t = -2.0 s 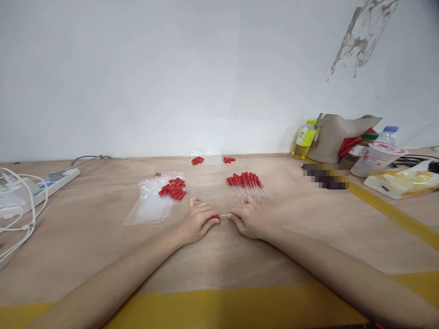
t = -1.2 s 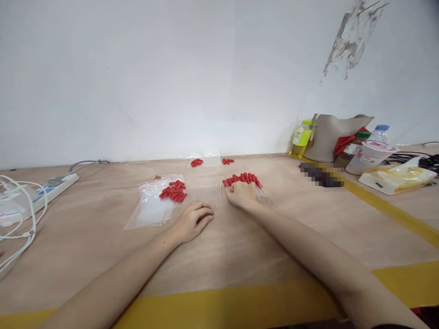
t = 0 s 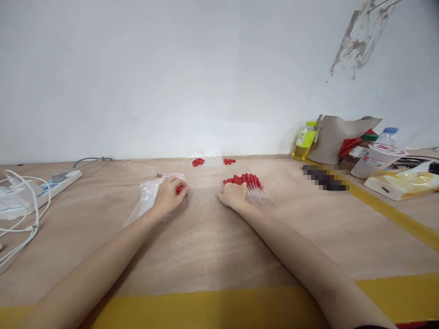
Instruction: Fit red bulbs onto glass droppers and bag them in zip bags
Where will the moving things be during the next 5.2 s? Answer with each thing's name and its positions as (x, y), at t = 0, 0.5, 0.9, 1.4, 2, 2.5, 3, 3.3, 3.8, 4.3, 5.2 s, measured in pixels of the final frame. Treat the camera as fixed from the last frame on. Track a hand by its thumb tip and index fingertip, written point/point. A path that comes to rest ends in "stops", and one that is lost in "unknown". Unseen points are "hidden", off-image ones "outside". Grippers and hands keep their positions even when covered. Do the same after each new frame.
red rubber bulb: hidden (183, 178) (183, 176) (206, 207) (211, 211) (213, 217) (211, 219) (212, 221) (228, 189) (227, 185) hidden
clear glass dropper tube: (220, 196) (236, 190) (240, 190) (225, 206) (223, 210) (224, 213) (223, 216) (224, 219) (237, 197) hidden hidden
left hand: (187, 187)/(186, 188) (181, 180)/(183, 182) (183, 177)/(182, 177) (208, 210)/(210, 209) (214, 213)/(214, 213) (217, 217)/(218, 218) (218, 221)/(216, 221) (218, 222)/(217, 222) (206, 209)/(207, 206) stops
right hand: (221, 191)/(225, 193) (238, 189)/(240, 193) (243, 193)/(241, 190) (232, 206)/(229, 206) (230, 210)/(226, 211) (231, 210)/(225, 211) (228, 214)/(229, 219) (227, 217)/(231, 225) (237, 199)/(240, 206) (230, 187)/(234, 193) (223, 188)/(227, 192)

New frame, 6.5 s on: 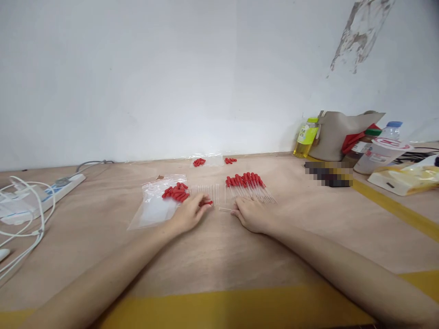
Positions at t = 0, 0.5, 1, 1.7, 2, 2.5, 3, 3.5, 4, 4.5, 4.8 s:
red rubber bulb: (208, 203) (212, 210) (214, 214) (214, 217) (213, 214) (237, 184) (237, 185) hidden hidden hidden hidden
clear glass dropper tube: (228, 209) (226, 210) (225, 213) (224, 216) (223, 214) (244, 194) hidden hidden hidden hidden hidden
clear glass dropper tube: hidden hidden hidden hidden hidden hidden hidden hidden (220, 194) (235, 200) (236, 199)
left hand: (205, 201)/(206, 199) (215, 212)/(217, 213) (217, 216)/(220, 216) (218, 219)/(219, 220) (216, 216)/(219, 216) (213, 213)/(215, 208) (213, 213)/(216, 214) (212, 211)/(207, 216) (190, 190)/(189, 194) (184, 183)/(182, 184) (185, 186)/(181, 185)
right hand: (233, 211)/(238, 211) (231, 211)/(234, 212) (231, 212)/(234, 215) (227, 212)/(234, 221) (226, 215)/(231, 221) (239, 186)/(243, 195) (235, 186)/(240, 197) (225, 191)/(228, 192) (223, 190)/(226, 192) (241, 206)/(232, 199) (241, 204)/(234, 201)

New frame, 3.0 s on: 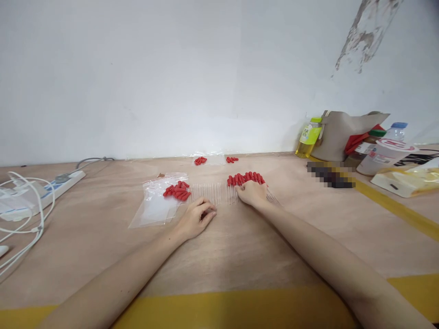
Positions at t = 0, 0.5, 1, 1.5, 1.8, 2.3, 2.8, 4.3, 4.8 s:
red rubber bulb: hidden hidden hidden (183, 184) (182, 184) (194, 184) (212, 206) (213, 221) (225, 189)
clear glass dropper tube: hidden hidden (221, 193) (237, 199) (238, 198) (237, 201) (228, 204) (226, 218) (236, 195)
left hand: (215, 212)/(217, 213) (214, 210)/(208, 215) (192, 188)/(191, 192) (185, 181)/(183, 182) (186, 184)/(182, 183) (191, 181)/(188, 182) (211, 210)/(214, 206) (221, 222)/(222, 225) (208, 214)/(209, 208)
right hand: (237, 185)/(242, 196) (226, 189)/(230, 191) (225, 189)/(228, 191) (243, 205)/(234, 198) (244, 204)/(236, 200) (244, 203)/(238, 203) (236, 206)/(234, 207) (229, 217)/(232, 225) (237, 196)/(239, 204)

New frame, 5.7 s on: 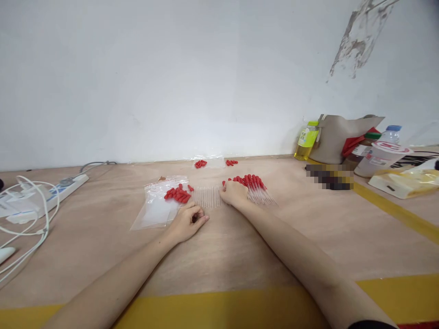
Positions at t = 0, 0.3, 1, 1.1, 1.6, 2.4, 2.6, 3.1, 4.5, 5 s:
red rubber bulb: (191, 188) (191, 188) (202, 198) (203, 199) (212, 207) (216, 215) (217, 218) (214, 222) (225, 185) (224, 184)
clear glass dropper tube: hidden (218, 196) (218, 196) (218, 196) (238, 197) (226, 213) (226, 215) (226, 220) (228, 197) hidden
left hand: (208, 216)/(201, 221) (193, 194)/(191, 198) (192, 183)/(186, 182) (193, 177)/(187, 177) (211, 210)/(215, 208) (218, 217)/(220, 216) (219, 219)/(222, 219) (221, 224)/(221, 224) (209, 218)/(201, 223) (209, 215)/(202, 220)
right hand: (223, 189)/(226, 190) (220, 193)/(224, 192) (219, 193)/(221, 195) (219, 191)/(222, 194) (241, 199)/(234, 194) (234, 213)/(226, 213) (234, 214)/(226, 215) (232, 218)/(231, 222) (227, 188)/(230, 193) (224, 191)/(226, 192)

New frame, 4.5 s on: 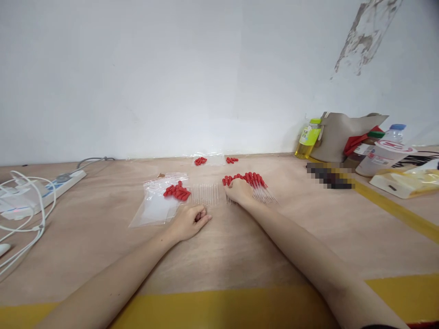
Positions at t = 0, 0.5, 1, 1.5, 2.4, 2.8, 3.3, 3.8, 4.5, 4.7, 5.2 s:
red rubber bulb: hidden hidden (174, 189) (196, 191) (215, 210) (217, 213) (216, 218) (217, 222) (237, 192) (222, 179) (222, 182)
clear glass dropper tube: hidden hidden (216, 195) (219, 199) (228, 209) (229, 212) (228, 215) (228, 220) (242, 207) (227, 192) (223, 195)
left hand: (209, 216)/(201, 221) (209, 213)/(201, 218) (183, 187)/(180, 186) (195, 193)/(194, 192) (216, 211)/(218, 212) (219, 215)/(222, 216) (222, 219)/(223, 220) (223, 224)/(224, 225) (213, 212)/(209, 214) (212, 214)/(204, 219) (210, 215)/(202, 220)
right hand: (227, 186)/(231, 190) (225, 189)/(226, 190) (219, 190)/(222, 188) unknown

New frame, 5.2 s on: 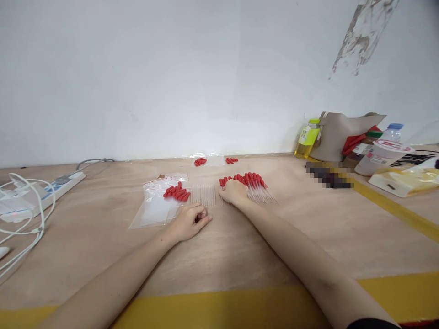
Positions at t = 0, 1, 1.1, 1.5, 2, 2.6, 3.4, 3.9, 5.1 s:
red rubber bulb: hidden (173, 193) (174, 193) (201, 197) (215, 216) (216, 215) (219, 222) (220, 211) hidden
clear glass dropper tube: (214, 195) (212, 195) (212, 195) (227, 186) (236, 205) (229, 214) (229, 221) (233, 213) hidden
left hand: (210, 216)/(202, 221) (181, 193)/(178, 192) (180, 193)/(177, 194) (196, 199)/(195, 199) (219, 217)/(221, 217) (220, 216)/(221, 218) (224, 225)/(225, 227) (215, 215)/(216, 207) (204, 205)/(201, 208)
right hand: (222, 187)/(226, 188) (214, 193)/(217, 193) (213, 193)/(217, 194) (227, 188)/(230, 196) (241, 210)/(238, 210) (236, 216)/(235, 219) (232, 218)/(235, 227) (237, 211)/(237, 216) (213, 193)/(217, 192)

